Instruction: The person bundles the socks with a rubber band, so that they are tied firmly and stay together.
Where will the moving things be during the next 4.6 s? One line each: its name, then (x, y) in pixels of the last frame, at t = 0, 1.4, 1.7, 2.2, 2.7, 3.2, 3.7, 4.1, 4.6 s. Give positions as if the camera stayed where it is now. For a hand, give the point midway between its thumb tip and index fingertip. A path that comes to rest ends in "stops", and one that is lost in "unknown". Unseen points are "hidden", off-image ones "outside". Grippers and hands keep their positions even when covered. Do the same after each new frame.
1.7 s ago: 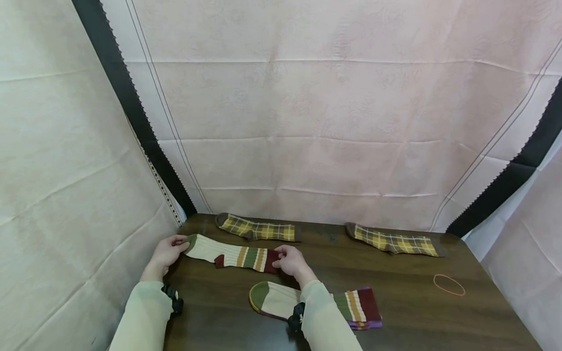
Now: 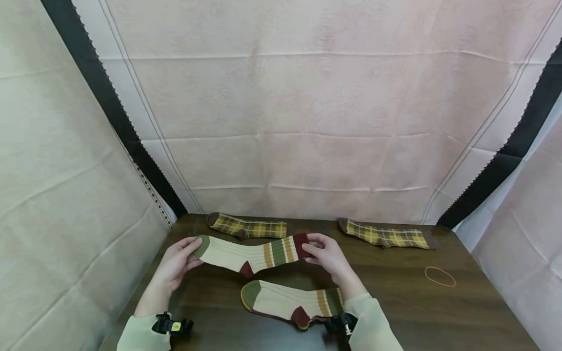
cream striped sock with green toe: (251, 256) (301, 292) (305, 296) (306, 300) stops
left hand: (200, 239) (243, 271) (249, 277) (251, 283) (250, 286) (248, 288) stops
right hand: (300, 242) (356, 276) (361, 282) (360, 287) (360, 293) stops

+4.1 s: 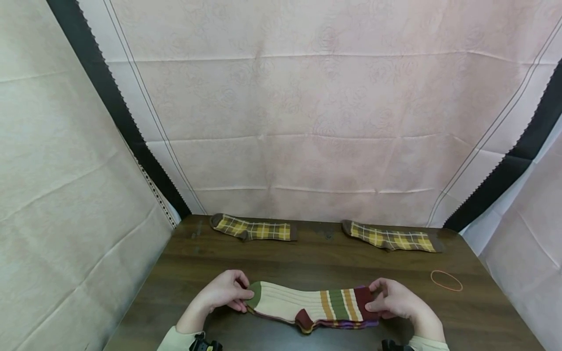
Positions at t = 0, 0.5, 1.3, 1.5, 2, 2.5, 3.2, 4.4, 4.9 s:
yellow and brown plaid sock: (252, 230) (252, 230) (252, 230) (252, 230) (252, 230) (254, 230) (259, 234) (273, 249) (273, 250)
left hand: (250, 292) (250, 293) (248, 292) (246, 290) (248, 257) (254, 232) (260, 244) (270, 252) (241, 228)
right hand: (366, 299) (365, 298) (365, 297) (366, 297) (338, 262) (309, 250) (306, 244) (313, 248) (312, 252)

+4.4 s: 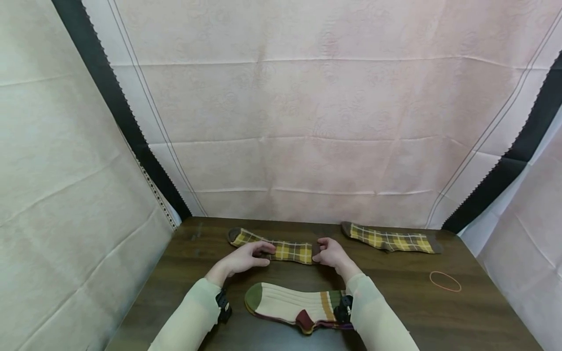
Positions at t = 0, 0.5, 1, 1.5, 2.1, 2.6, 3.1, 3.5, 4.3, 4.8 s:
yellow and brown plaid sock: (274, 250) (274, 251) (273, 251) (272, 251) (275, 256) (277, 256) (283, 255) (293, 267) (304, 292) (308, 300)
left hand: (270, 253) (242, 230) (230, 230) (229, 235) (230, 238) (229, 237) (233, 238) (240, 246) (248, 269) (253, 279)
right hand: (313, 249) (312, 253) (313, 254) (312, 252) (316, 252) (321, 250) (333, 248) (344, 256) (357, 275) (362, 283)

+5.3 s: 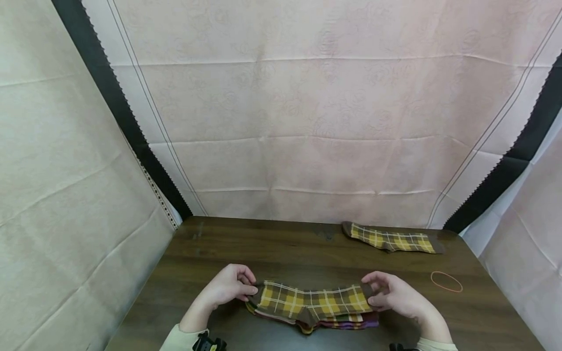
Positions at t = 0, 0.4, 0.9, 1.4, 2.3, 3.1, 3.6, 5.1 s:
yellow and brown plaid sock: (392, 241) (392, 241) (392, 241) (392, 241) (392, 241) (393, 240) (373, 243) (323, 262)
left hand: (254, 288) (253, 290) (253, 291) (252, 293) (250, 286) (247, 270) (252, 267) (278, 263)
right hand: (364, 292) (364, 294) (365, 296) (365, 295) (369, 281) (370, 236) (355, 246) (348, 243)

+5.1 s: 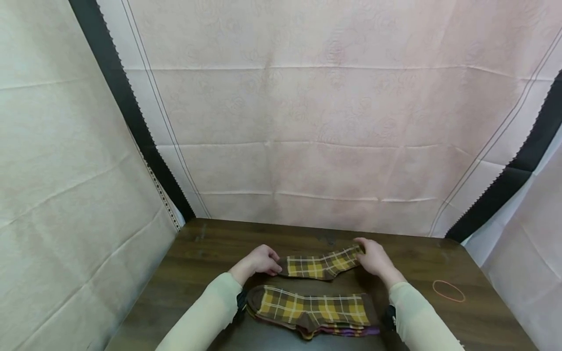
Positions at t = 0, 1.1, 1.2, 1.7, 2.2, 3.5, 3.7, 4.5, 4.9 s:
yellow and brown plaid sock: (324, 266) (325, 267) (326, 267) (322, 267) (320, 263) (312, 307) stops
left hand: (279, 266) (281, 264) (281, 263) (280, 252) (268, 243) (256, 288) stops
right hand: (349, 248) (364, 260) (364, 260) (365, 251) (370, 257) (367, 302) (367, 303) (367, 309) (365, 300)

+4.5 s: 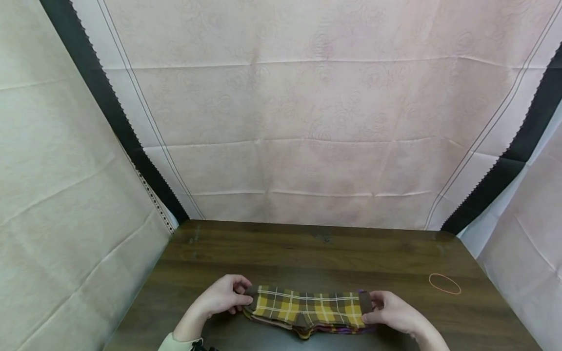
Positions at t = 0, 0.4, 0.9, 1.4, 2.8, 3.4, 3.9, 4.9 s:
yellow and brown plaid sock: (306, 309) (305, 310) (307, 304) (305, 301) (302, 298) stops
stack of assorted socks: (306, 316) (305, 315) (307, 310) (307, 308) (303, 302) stops
orange rubber band: (444, 284) (444, 284) (444, 284) (444, 284) (434, 280) (424, 277) (392, 291) (353, 294)
left hand: (250, 295) (249, 291) (301, 287) (343, 325) (337, 304) stops
right hand: (363, 306) (361, 298) (358, 293) (358, 286) (431, 280) (420, 278) (387, 281) (345, 289)

